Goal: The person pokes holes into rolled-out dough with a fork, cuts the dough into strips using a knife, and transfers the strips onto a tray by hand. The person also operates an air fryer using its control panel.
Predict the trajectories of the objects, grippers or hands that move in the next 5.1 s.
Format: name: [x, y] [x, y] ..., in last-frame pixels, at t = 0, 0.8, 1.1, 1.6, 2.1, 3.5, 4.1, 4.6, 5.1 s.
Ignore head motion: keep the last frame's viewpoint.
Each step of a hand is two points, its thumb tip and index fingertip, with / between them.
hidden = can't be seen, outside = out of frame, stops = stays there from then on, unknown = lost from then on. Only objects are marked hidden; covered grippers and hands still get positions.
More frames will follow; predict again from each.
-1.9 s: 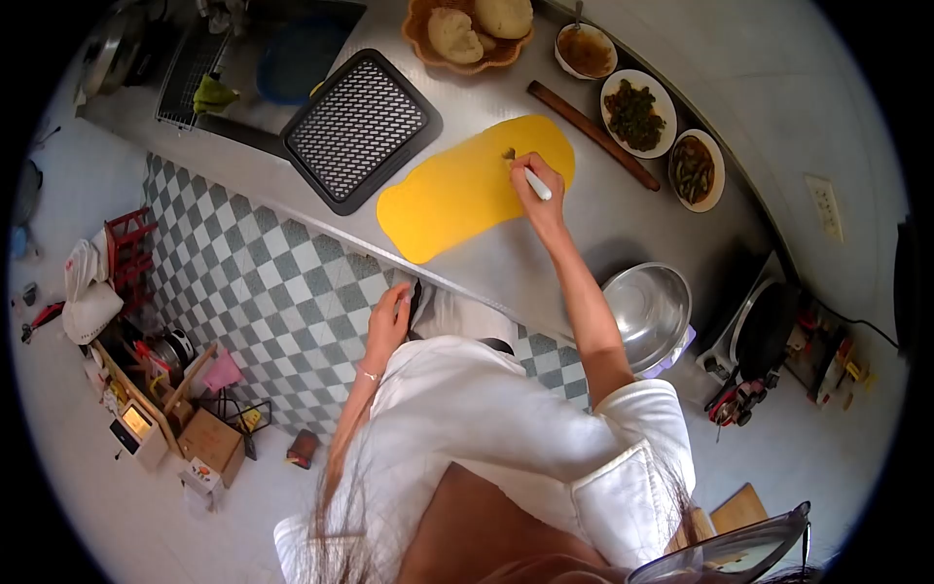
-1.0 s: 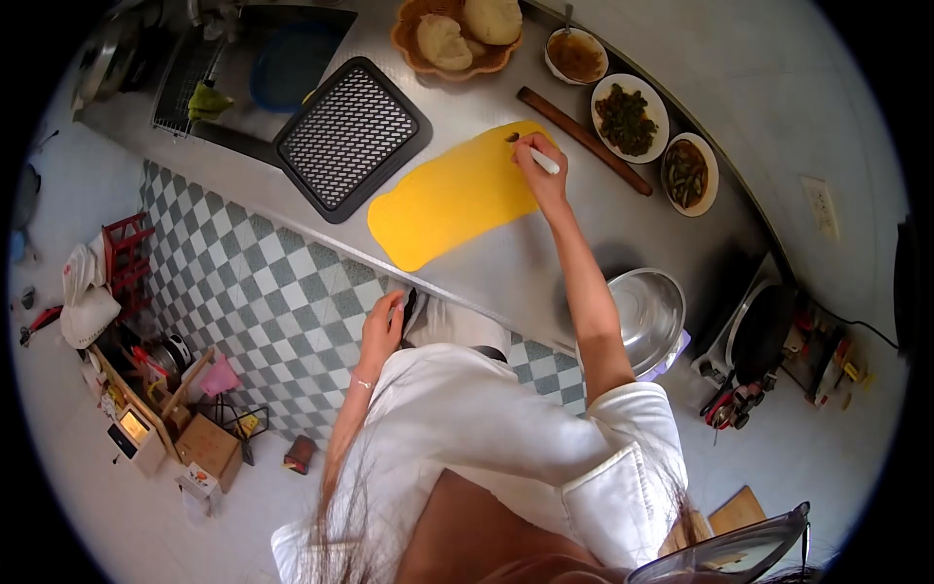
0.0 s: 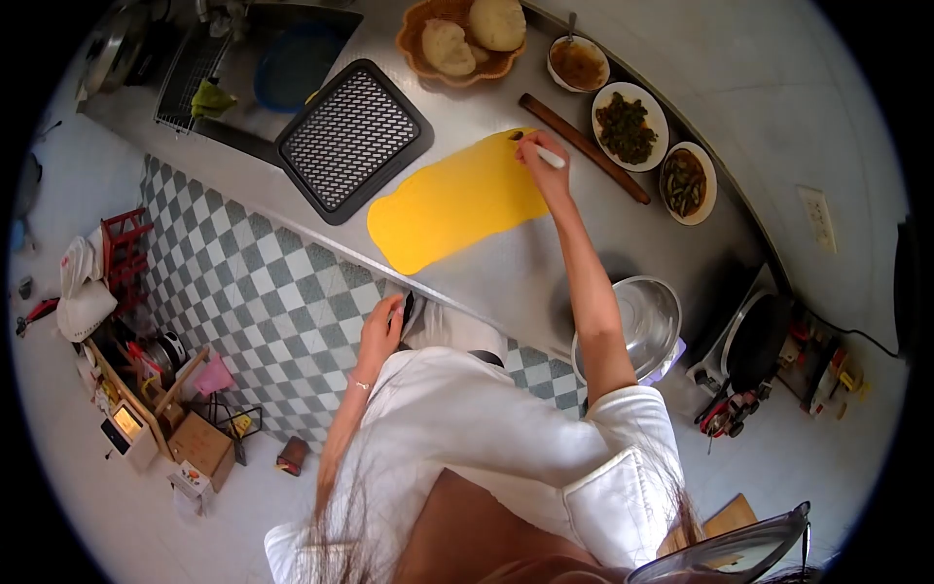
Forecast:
white-handled fork: [539, 149] [540, 161] [521, 168] [526, 176] [533, 209] [523, 237] [566, 225] [573, 207] [571, 193]
right hand: [527, 141]/[525, 149] [524, 152]/[520, 157] [504, 157]/[502, 164] [512, 166]/[506, 171] [525, 200]/[520, 202] [513, 224]/[508, 225] [557, 211]/[547, 215] [560, 191]/[551, 198] [566, 180]/[556, 187]

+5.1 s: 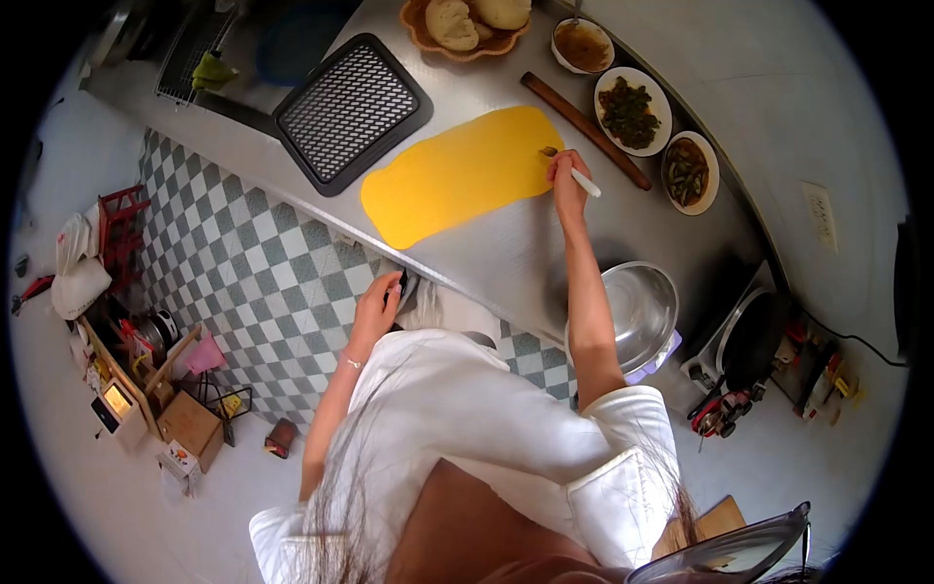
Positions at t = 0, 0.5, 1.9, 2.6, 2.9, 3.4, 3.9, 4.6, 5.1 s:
white-handled fork: [571, 171] [555, 216] [440, 199] [406, 223] [394, 220] [389, 211] [401, 227] [410, 259] [413, 246]
left hand: [395, 289]/[397, 276] [391, 291]/[391, 276] [354, 303]/[354, 287] [337, 308]/[337, 294] [337, 308]/[337, 294] [339, 308]/[338, 294] [333, 307]/[333, 293] [338, 309]/[338, 296] [341, 306]/[341, 292]
right hand: [565, 158]/[555, 164] [548, 202]/[537, 207] [422, 189]/[419, 198] [390, 210]/[387, 220] [381, 211]/[380, 218] [372, 202]/[371, 209] [384, 213]/[382, 222] [396, 246]/[395, 255] [401, 234]/[399, 242]

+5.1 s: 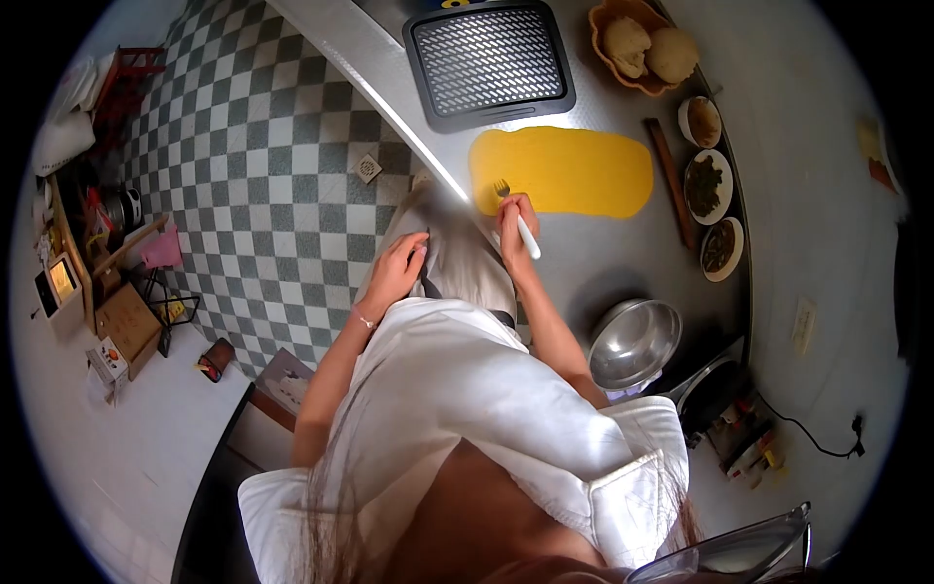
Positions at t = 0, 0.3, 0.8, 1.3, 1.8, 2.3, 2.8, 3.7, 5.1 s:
white-handled fork: [518, 219] [523, 213] [527, 185] [531, 170] [543, 172] [519, 216] [533, 246] [553, 229] [571, 154]
left hand: [421, 250]/[424, 236] [418, 252]/[420, 238] [419, 245]/[422, 230] [418, 243]/[422, 228] [416, 239]/[420, 226] [426, 241]/[430, 230] [443, 246]/[447, 234] [454, 249]/[458, 236] [451, 252]/[454, 238]
right hand: [512, 204]/[504, 209] [517, 195]/[509, 200] [522, 167]/[516, 166] [527, 152]/[521, 150] [542, 155]/[540, 151] [524, 192]/[523, 190] [535, 223]/[532, 225] [557, 210]/[549, 209] [568, 132]/[563, 134]

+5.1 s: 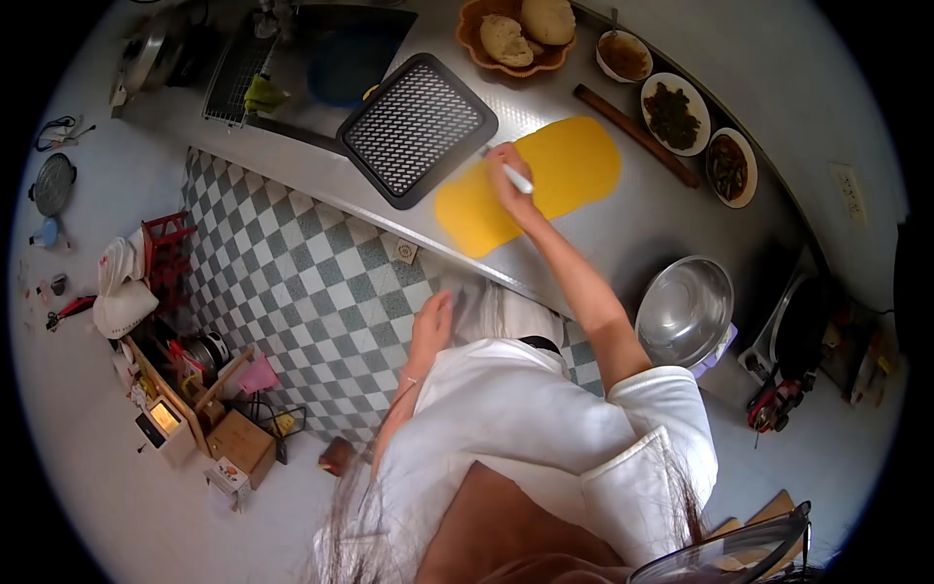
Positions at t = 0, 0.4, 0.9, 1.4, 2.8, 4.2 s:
white-handled fork: [506, 171] [498, 189] [510, 275] [385, 350] hidden hidden
left hand: [447, 305]/[447, 292] [446, 304]/[447, 292] [454, 298]/[457, 286] [355, 309]/[364, 307] [127, 146]/[132, 155] [163, 268]/[173, 266]
right hand: [490, 155]/[491, 157] [485, 171]/[485, 174] [493, 267]/[488, 262] [381, 350]/[366, 342] unknown

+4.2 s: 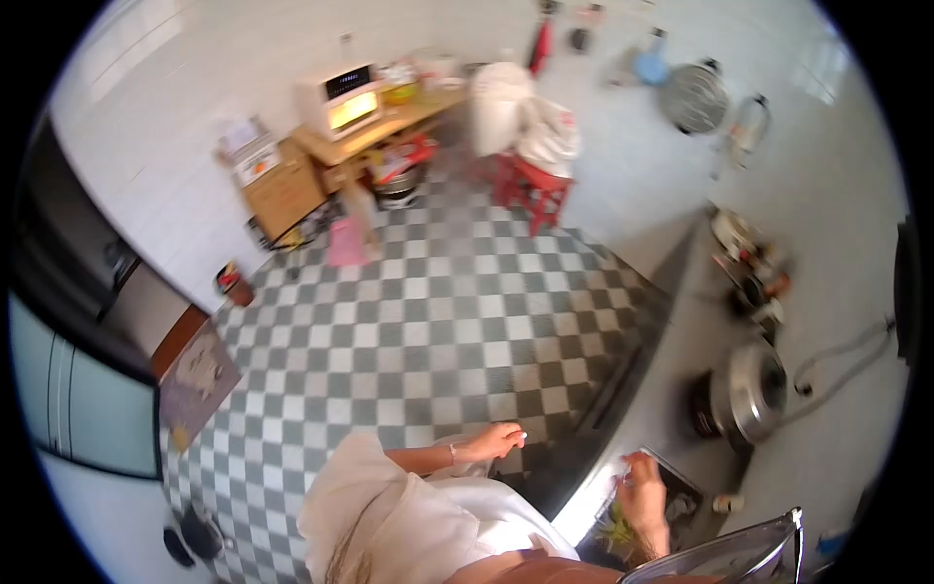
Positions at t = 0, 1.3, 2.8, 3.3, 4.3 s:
left hand: [524, 433]/[517, 445] [388, 401]/[391, 406] [393, 403]/[395, 409] [395, 471]/[399, 474] outside
right hand: [621, 480]/[628, 461] [383, 462]/[396, 451] [380, 474]/[392, 466] [382, 541]/[396, 537] outside

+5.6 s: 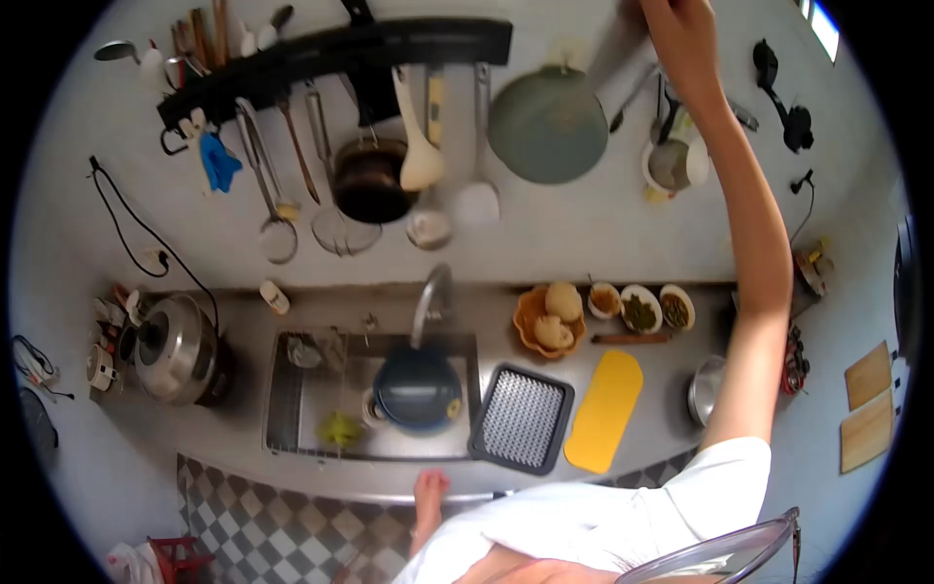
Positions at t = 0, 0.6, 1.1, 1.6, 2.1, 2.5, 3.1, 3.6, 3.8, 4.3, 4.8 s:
wooden-handled kitchen knife: [619, 41] [681, 436] [688, 441] [647, 456] [652, 434] [650, 423] [627, 392] [629, 379] stops
left hand: [435, 473]/[441, 473] [637, 458]/[639, 452] [647, 448]/[651, 442] [600, 451]/[600, 446] [586, 468]/[581, 466] [579, 462]/[576, 459] [565, 432]/[565, 431] [578, 430]/[577, 428] stops
right hand: outside [684, 440]/[686, 431] [712, 444]/[705, 435] [670, 461]/[668, 452] [667, 454]/[664, 450] [659, 440]/[650, 447] [626, 409]/[622, 413] [628, 393]/[624, 396] stops

